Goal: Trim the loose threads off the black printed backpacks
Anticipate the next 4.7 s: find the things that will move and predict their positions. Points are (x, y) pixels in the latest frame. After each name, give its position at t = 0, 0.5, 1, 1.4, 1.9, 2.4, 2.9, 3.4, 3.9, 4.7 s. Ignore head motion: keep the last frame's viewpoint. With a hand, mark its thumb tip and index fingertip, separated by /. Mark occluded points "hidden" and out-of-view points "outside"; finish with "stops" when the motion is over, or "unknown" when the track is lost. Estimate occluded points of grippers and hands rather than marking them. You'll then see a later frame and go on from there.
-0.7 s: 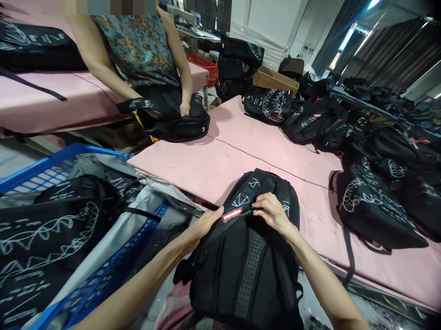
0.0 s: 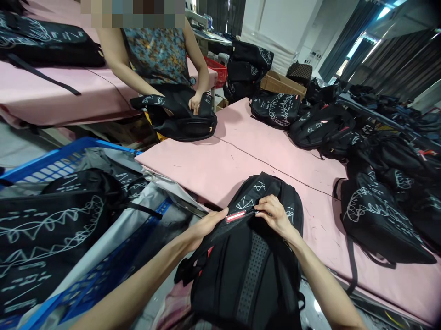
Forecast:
black printed backpack: (249, 255) (249, 257) (248, 262) (248, 265) (249, 265) (254, 268) (254, 269) (251, 265) (248, 260) (248, 262)
small black thread snips: (256, 211) (256, 214) (257, 216) (254, 219) (270, 225) (282, 237) (281, 235) (276, 222) (264, 215) (260, 215)
left hand: (233, 210)/(236, 221) (234, 212)/(239, 223) (238, 213)/(242, 225) (239, 215)/(243, 228) (243, 228)/(249, 234) (263, 241)/(267, 227) (263, 244)/(267, 229) (245, 243)/(252, 235) (231, 238)/(238, 229) (234, 242)/(243, 233)
right hand: (256, 215)/(254, 210) (256, 218)/(254, 211) (258, 222)/(255, 216) (255, 226)/(252, 219) (271, 231)/(268, 225) (282, 239)/(281, 233) (282, 237)/(280, 232) (276, 224)/(275, 218) (262, 217)/(259, 214) (260, 219)/(257, 214)

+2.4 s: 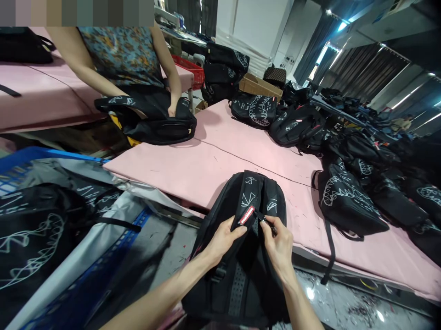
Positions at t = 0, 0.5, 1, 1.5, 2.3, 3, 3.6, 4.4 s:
black printed backpack: (241, 252) (241, 253) (239, 250) (235, 246) (236, 247) (235, 249) (234, 253) (242, 262)
small black thread snips: (265, 222) (264, 220) (259, 210) (248, 205) (244, 205) (242, 208) (241, 213) (268, 234)
left hand: (248, 227)/(251, 216) (248, 231)/(252, 218) (232, 232)/(238, 225) (217, 228)/(224, 220) (221, 231)/(229, 223) (224, 232)/(231, 225) (227, 235)/(234, 228) (260, 239)/(262, 217)
right hand: (265, 223)/(264, 219) (265, 221)/(263, 218) (260, 212)/(258, 207) (246, 207)/(244, 205) (244, 209)/(241, 205) (242, 213)/(239, 208) (241, 217)/(238, 213) (267, 238)/(265, 230)

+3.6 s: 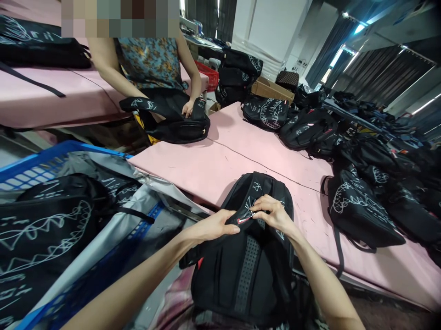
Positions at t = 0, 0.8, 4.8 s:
black printed backpack: (245, 250) (253, 259) (245, 252)
small black thread snips: (252, 212) (278, 234) (343, 309)
left hand: (239, 232)/(245, 226) (271, 238)/(273, 218) unknown
right hand: (252, 216)/(249, 212) (277, 238)/(276, 231) (344, 298)/(335, 304)

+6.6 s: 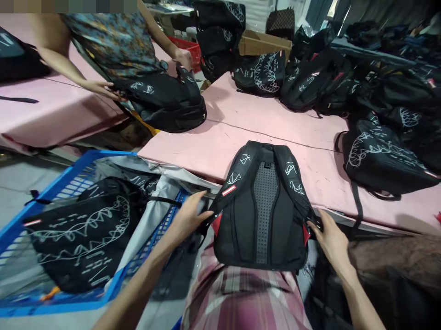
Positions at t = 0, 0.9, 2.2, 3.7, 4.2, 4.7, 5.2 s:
black printed backpack: (263, 206) (267, 186) (271, 176) (267, 182) (260, 190) (258, 195) (261, 198)
small black thread snips: (318, 220) (327, 159) (336, 171) (322, 186) (259, 171) (282, 152) (283, 172)
left hand: (209, 209)/(205, 192) (229, 148)/(229, 155) (304, 134)/(296, 139) (237, 122)/(237, 131) (234, 126)/(237, 132) (234, 124)/(237, 131) (277, 162)/(274, 154)
right hand: (313, 221)/(319, 208) (319, 157)/(312, 161) (329, 171)/(319, 178) (313, 189)/(311, 185) (259, 170)/(254, 175) (285, 154)/(281, 154) (285, 169)/(284, 173)

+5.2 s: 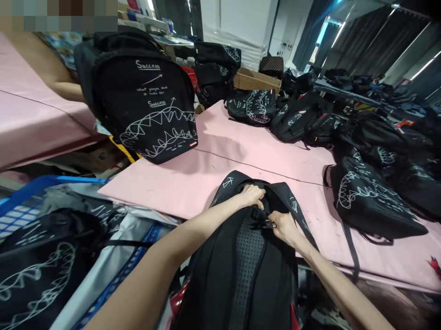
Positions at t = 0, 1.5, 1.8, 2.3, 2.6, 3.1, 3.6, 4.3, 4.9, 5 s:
black printed backpack: (245, 261) (250, 258) (251, 257) (248, 258) (247, 258) (247, 254) (245, 271) (242, 271) (243, 276) (243, 276)
small black thread snips: (271, 224) (269, 235) (273, 204) (264, 211) (261, 211) (261, 212) (260, 232) (252, 231) (259, 211) (260, 213)
left hand: (264, 209)/(262, 198) (255, 216)/(254, 221) (256, 217)/(255, 221) (253, 215)/(254, 220) (252, 212)/(252, 216) (248, 214)/(250, 219) (237, 246)/(243, 247) (239, 238)/(241, 243) (241, 230)/(245, 227) (244, 229)/(248, 220)
right hand: (273, 219)/(272, 225) (267, 232)/(269, 235) (274, 212)/(273, 202) (264, 214)/(261, 211) (261, 214)/(261, 215) (263, 214)/(262, 214) (263, 233)/(261, 229) (256, 231)/(254, 230) (259, 212)/(258, 210) (259, 214)/(258, 213)

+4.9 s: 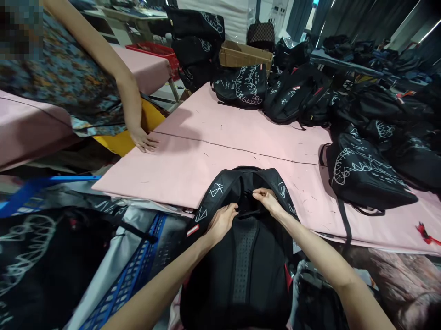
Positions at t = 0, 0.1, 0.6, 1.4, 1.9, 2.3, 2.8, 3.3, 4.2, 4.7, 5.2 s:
small black thread snips: (254, 193) (254, 196) (253, 208) (261, 194) (261, 215) (249, 230) (238, 209) (223, 202) (261, 277) (306, 292) (286, 316)
left hand: (236, 212)/(240, 209) (239, 211)/(243, 203) (239, 207)/(241, 210) (195, 251)/(192, 231) (179, 194)/(182, 196) (177, 193)/(183, 195) (173, 198)/(177, 190) (175, 203)/(178, 196) (178, 266)/(183, 254) (212, 298)/(212, 276) outside/(233, 328)
right hand: (253, 195)/(252, 193) (253, 197)/(252, 195) (252, 208)/(254, 208) (259, 195)/(259, 192) (261, 212)/(262, 208) (246, 231)/(250, 232) (236, 210)/(238, 213) (232, 198)/(221, 190) (245, 284)/(246, 289) (295, 289)/(292, 287) (280, 322)/(285, 296)

